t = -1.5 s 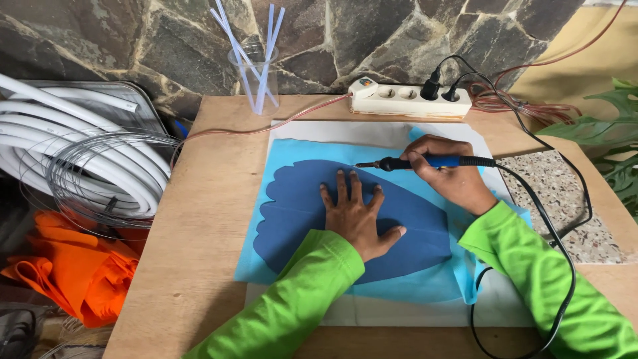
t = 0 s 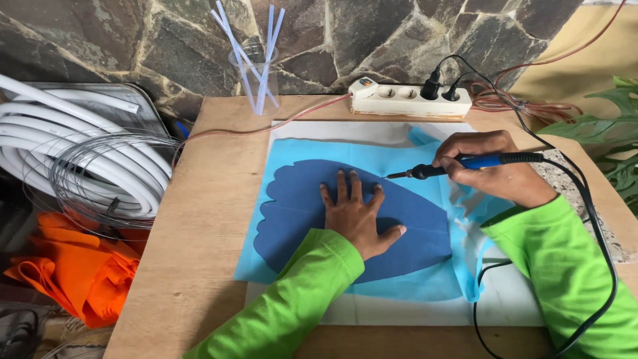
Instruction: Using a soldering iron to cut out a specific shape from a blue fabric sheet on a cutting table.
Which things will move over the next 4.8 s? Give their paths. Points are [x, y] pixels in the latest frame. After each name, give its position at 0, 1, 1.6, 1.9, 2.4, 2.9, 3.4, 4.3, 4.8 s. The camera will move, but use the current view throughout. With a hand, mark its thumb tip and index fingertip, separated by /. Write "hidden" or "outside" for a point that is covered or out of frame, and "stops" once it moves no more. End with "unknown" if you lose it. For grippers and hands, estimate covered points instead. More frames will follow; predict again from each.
blue and black soldering iron: [465, 165] [473, 145] [413, 156] [413, 156] [416, 155] [430, 157] [453, 166] [491, 179] [436, 164]
left hand: [404, 229]/[378, 188] [391, 220]/[364, 181] stops
right hand: [445, 162]/[438, 168] [451, 141]/[440, 142] [391, 163]/[392, 155] [390, 162]/[392, 154] [393, 162]/[396, 157] [407, 164]/[410, 160] [428, 168]/[431, 169] [466, 183]/[466, 187] [435, 199]/[421, 180]

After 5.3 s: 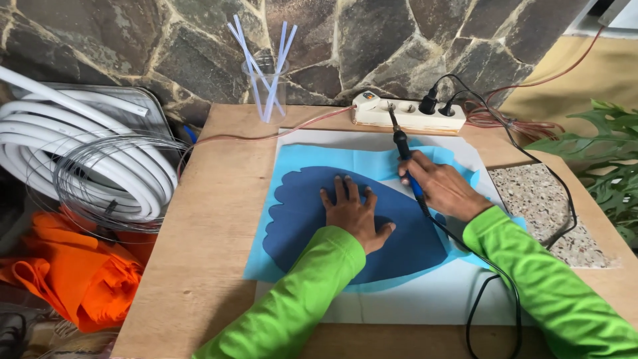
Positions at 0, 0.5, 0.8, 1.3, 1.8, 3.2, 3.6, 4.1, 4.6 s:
blue and black soldering iron: [409, 166] [383, 160] [378, 157] [385, 134] [372, 138] [383, 138] [388, 137] [396, 144] [404, 142]
left hand: [390, 227]/[368, 191] [380, 226]/[357, 187] [380, 224]/[358, 188] [382, 225]/[344, 182] stops
right hand: [408, 176]/[404, 172] [381, 179]/[378, 169] [375, 176]/[373, 166] [373, 133]/[364, 128] [359, 135]/[352, 145] [369, 133]/[367, 143] [374, 131]/[373, 142] [382, 137]/[381, 149] [390, 135]/[388, 148]

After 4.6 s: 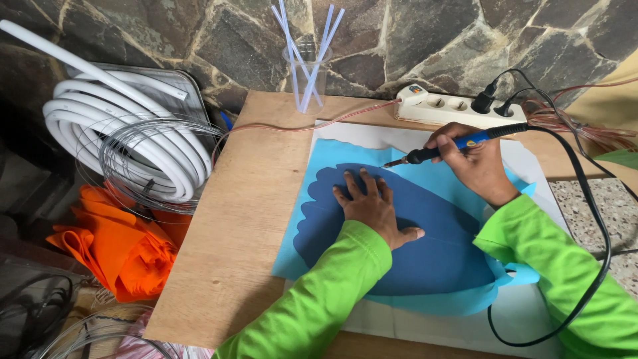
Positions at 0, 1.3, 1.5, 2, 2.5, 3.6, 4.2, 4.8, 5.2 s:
blue and black soldering iron: [455, 145] [420, 144] [421, 143] [433, 141] [443, 139] [459, 148] [471, 145] [387, 155] [377, 143]
right hand: [439, 136]/[435, 149] [408, 139]/[402, 146] [409, 139]/[403, 146] [418, 136]/[415, 145] [425, 133]/[423, 143] [443, 141]/[438, 150] [455, 136]/[448, 146] [383, 171]/[383, 164] [373, 163]/[375, 153]

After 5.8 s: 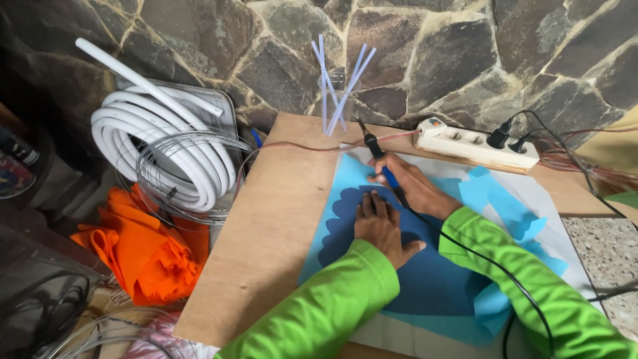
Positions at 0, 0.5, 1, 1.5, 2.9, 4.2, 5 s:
blue and black soldering iron: [384, 166] [426, 154] [430, 153] [427, 155] [438, 154] [425, 161] [427, 161]
right hand: [374, 181]/[376, 173] [407, 153]/[410, 146] [412, 150]/[420, 150] [407, 152]/[417, 151] [423, 150]/[432, 150] [404, 159]/[414, 159] [407, 158]/[416, 159]

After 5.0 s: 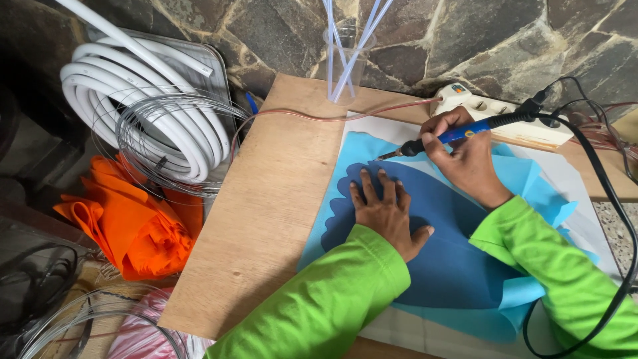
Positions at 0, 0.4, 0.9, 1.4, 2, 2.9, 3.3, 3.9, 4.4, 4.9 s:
blue and black soldering iron: [451, 136] [448, 138] [444, 140] [444, 142] [444, 142] [445, 143] [444, 143] [438, 141] [438, 139] [445, 138]
right hand: [426, 132]/[437, 134] [423, 135]/[434, 138] [420, 137]/[432, 138] [418, 139]/[430, 139] [416, 141]/[429, 140] [416, 140]/[428, 140] [416, 141]/[429, 141] [414, 140]/[425, 138] [415, 138]/[426, 136] [421, 136]/[433, 135]

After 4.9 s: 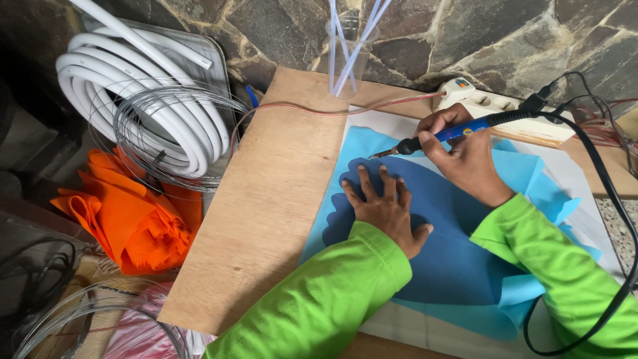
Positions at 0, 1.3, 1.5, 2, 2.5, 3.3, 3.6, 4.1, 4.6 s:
blue and black soldering iron: [449, 134] [446, 136] [448, 135] [445, 137] [446, 138] [448, 139] [449, 139] [433, 138] [431, 136]
right hand: [424, 131]/[436, 130] [419, 133]/[431, 134] [422, 133]/[435, 131] [416, 136]/[429, 135] [417, 137]/[427, 136] [420, 136]/[431, 136] [423, 137]/[437, 136] [407, 137]/[418, 133] [407, 135]/[420, 132]

